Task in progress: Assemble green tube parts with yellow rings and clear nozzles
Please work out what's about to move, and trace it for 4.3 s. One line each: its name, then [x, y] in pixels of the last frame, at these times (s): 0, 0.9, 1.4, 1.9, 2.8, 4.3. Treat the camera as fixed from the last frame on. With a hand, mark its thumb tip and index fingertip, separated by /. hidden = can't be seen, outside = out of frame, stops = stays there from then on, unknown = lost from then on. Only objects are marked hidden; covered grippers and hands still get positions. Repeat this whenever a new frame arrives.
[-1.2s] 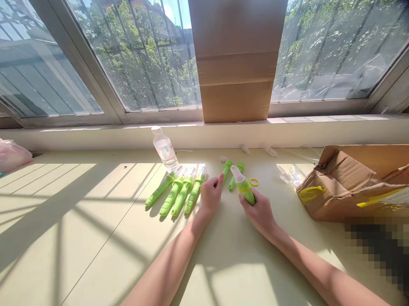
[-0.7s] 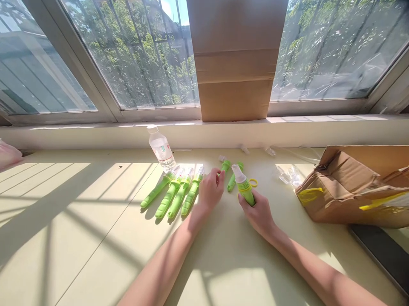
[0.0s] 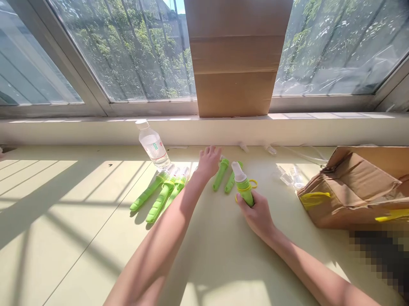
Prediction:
green tube with yellow ring and nozzle: [244, 187] [243, 186] [241, 185] [238, 186] [243, 185] [265, 187]
clear plastic nozzle: hidden [218, 155] [212, 146] [213, 151] hidden [213, 186]
left hand: [212, 160]/[221, 150] [212, 161]/[215, 159] [218, 155]/[211, 140] [227, 154]/[218, 144] [211, 186]/[211, 180] [271, 180]/[274, 183]
right hand: [237, 197]/[248, 205] [237, 197]/[248, 204] [236, 197]/[247, 204] [235, 199]/[247, 206] [238, 195]/[246, 203] [250, 191]/[257, 208]

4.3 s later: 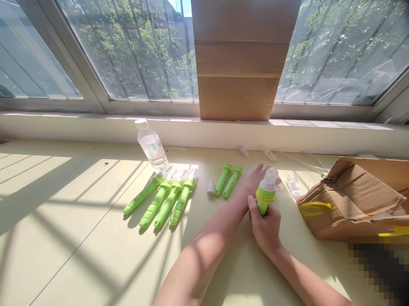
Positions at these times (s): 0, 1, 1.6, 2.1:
green tube with yellow ring and nozzle: [265, 195] [232, 196] [232, 199] [232, 201]
clear plastic cap: hidden [207, 174] [215, 187] [212, 189]
left hand: [270, 187]/[274, 189] [226, 177]/[215, 171] [228, 177]/[219, 179] [219, 186]/[218, 176]
right hand: [249, 198]/[256, 215] [231, 206]/[234, 209] stops

